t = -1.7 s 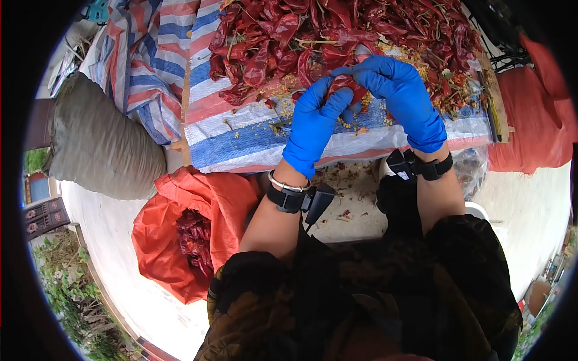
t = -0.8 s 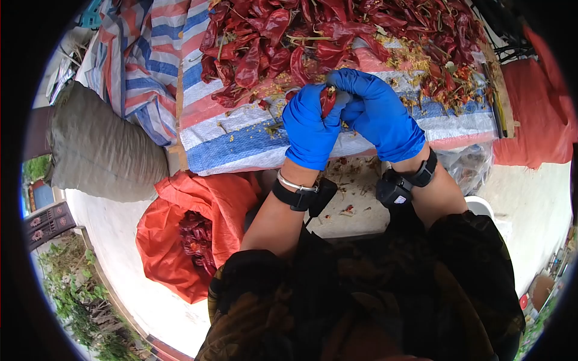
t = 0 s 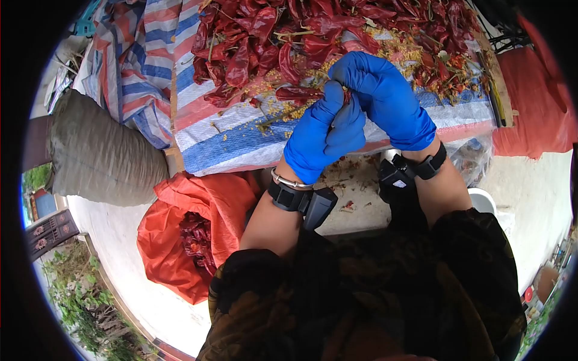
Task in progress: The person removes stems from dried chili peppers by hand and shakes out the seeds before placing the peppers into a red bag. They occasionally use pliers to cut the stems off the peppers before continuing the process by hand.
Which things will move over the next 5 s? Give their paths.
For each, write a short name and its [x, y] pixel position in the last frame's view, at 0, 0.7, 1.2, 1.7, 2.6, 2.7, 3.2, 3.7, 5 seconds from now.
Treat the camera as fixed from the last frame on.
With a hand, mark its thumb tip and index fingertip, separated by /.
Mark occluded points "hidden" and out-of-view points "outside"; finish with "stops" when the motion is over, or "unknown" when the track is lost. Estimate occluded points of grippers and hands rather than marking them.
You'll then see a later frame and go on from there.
bunch of dried red chili peppers: [344, 97] [253, 91] [267, 81] [302, 80] [316, 100] [319, 102] [325, 95] [326, 100] [286, 78]
long pale chili stalk: [296, 33] [296, 33] hidden hidden hidden hidden hidden hidden [362, 52]
left hand: [329, 86]/[339, 122] [265, 75]/[277, 83] [301, 72]/[290, 66] [331, 80]/[313, 66] [339, 89]/[322, 77] [336, 92]/[320, 80] [358, 104]/[345, 86] [353, 95]/[336, 86] [321, 69]/[297, 57]
right hand: [345, 75]/[336, 74] [327, 57]/[323, 24] [329, 44]/[336, 22] [333, 53]/[325, 51] [342, 57]/[325, 62] [343, 62]/[325, 65] [337, 74]/[334, 71] [335, 81]/[323, 64] [374, 43]/[355, 35]

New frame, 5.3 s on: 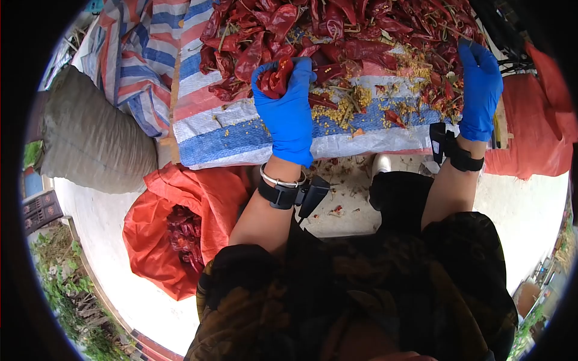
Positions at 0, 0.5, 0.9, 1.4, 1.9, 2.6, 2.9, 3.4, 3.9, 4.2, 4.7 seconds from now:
bunch of dried red chili peppers: [275, 79] [275, 77] [300, 79] [319, 87] [347, 102] [340, 97] [348, 107] [340, 85] [343, 91] [333, 91] [262, 74]
left hand: [308, 67]/[286, 62] [301, 63]/[296, 59] [332, 71]/[316, 59] [338, 82]/[321, 63] [344, 102]/[349, 82] [355, 98]/[347, 82] [341, 100]/[348, 85] [364, 85]/[368, 89] [359, 96]/[370, 104] [354, 91]/[361, 98] [292, 65]/[300, 70]
right hand: [462, 48]/[466, 43] [366, 67]/[354, 37] [369, 58]/[363, 51] [368, 63]/[363, 54] [362, 68]/[346, 63] [360, 76]/[356, 67] [362, 67]/[350, 68] [372, 62]/[366, 59] [370, 73]/[358, 66] [400, 51]/[392, 50] [355, 64]/[357, 37]

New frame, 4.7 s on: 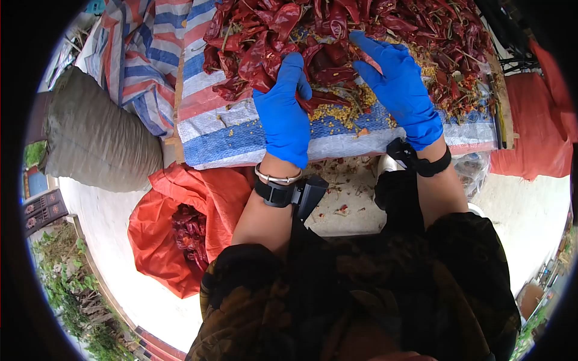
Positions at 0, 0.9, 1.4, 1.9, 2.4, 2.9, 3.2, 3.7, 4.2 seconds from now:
bunch of dried red chili peppers: [266, 74] [328, 87] [307, 76] [333, 94] [336, 92] [270, 77] [264, 76] [283, 74] [289, 72]
left hand: [296, 65]/[303, 70] [348, 82]/[328, 56] [339, 76]/[319, 57] [359, 95]/[340, 75] [361, 94]/[345, 80] [311, 77]/[286, 60] [290, 89]/[277, 55] [311, 82]/[306, 59] [323, 89]/[325, 71]
right hand: [360, 63]/[361, 36] [377, 70]/[373, 66] [352, 86]/[346, 63] [375, 72]/[360, 76] [383, 67]/[375, 70] [448, 48]/[459, 31] [351, 90]/[349, 76] [378, 59]/[378, 44] [357, 74]/[356, 57]

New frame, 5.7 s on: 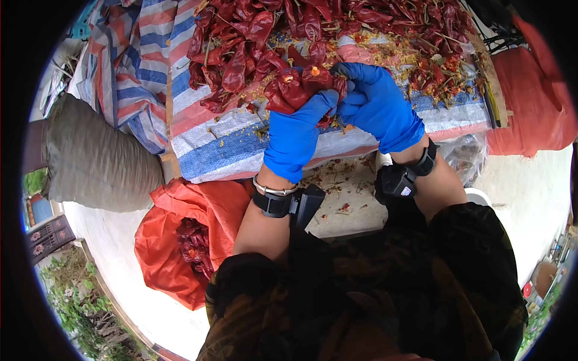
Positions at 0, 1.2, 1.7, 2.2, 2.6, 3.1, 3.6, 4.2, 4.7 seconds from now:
bunch of dried red chili peppers: [300, 88] [245, 86] [244, 81] [269, 85] [292, 81] [300, 86] [281, 87] [232, 86] [235, 82]
left hand: [330, 97]/[323, 78] [286, 90]/[282, 73] [274, 103]/[265, 63] [305, 80]/[282, 61] [329, 86]/[314, 69] [336, 94]/[330, 81] [322, 92]/[324, 81] [254, 75]/[258, 68] [269, 75]/[268, 66]
right hand: [348, 75]/[342, 69] [403, 32]/[401, 24] [327, 87]/[332, 78] [343, 71]/[344, 64] [347, 64]/[342, 58] [344, 70]/[336, 65] [353, 57]/[351, 65] [392, 32]/[397, 7] [324, 71]/[318, 53]

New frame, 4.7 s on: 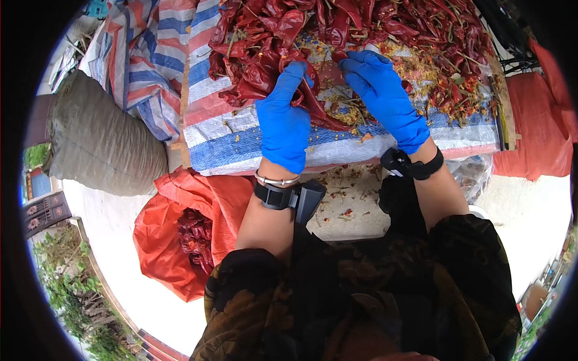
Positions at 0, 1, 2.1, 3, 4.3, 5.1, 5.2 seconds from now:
bunch of dried red chili peppers: [262, 78] [273, 73] [330, 91] [255, 86] [321, 88] [297, 77] [291, 76]
left hand: [298, 75]/[297, 66] [313, 90]/[313, 66] [358, 104]/[348, 86] [280, 75]/[277, 64] [358, 105]/[339, 72] [328, 93]/[322, 72] [320, 94]/[323, 81]
right hand: [350, 79]/[346, 59] [388, 61]/[382, 53] [370, 79]/[363, 69] [406, 90]/[411, 81] [369, 75]/[351, 59] [452, 55]/[462, 44] [475, 68]/[483, 58]

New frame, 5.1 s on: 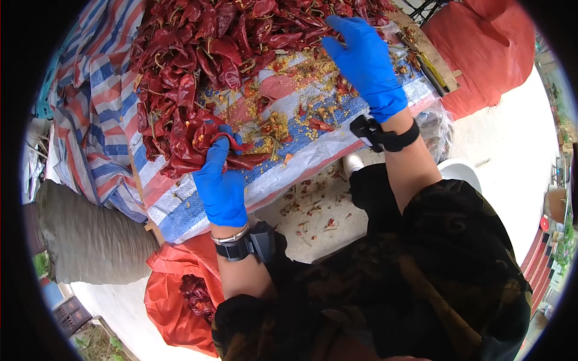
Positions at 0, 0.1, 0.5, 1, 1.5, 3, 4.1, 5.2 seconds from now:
bunch of dried red chili peppers: [197, 141] [195, 141] [221, 151] [165, 316] [214, 325] stops
yellow-handled cutting pliers: [427, 68] [427, 68] [427, 68] [427, 68] [427, 68] [421, 58] [506, 217] outside
short red chili pepper: hidden hidden [250, 147] [298, 198] [364, 333] [293, 336] outside outside
left hand: [222, 143]/[213, 127] [219, 146]/[218, 133] [248, 158]/[241, 140] [185, 309]/[164, 301] [183, 343]/[158, 343] [301, 341]/[305, 321] outside outside
right hand: [327, 39]/[333, 21] [364, 34]/[369, 19] [261, 165]/[248, 137] [315, 210]/[298, 200] [376, 334]/[360, 321] [436, 71]/[433, 66] [522, 241]/[510, 188] outside

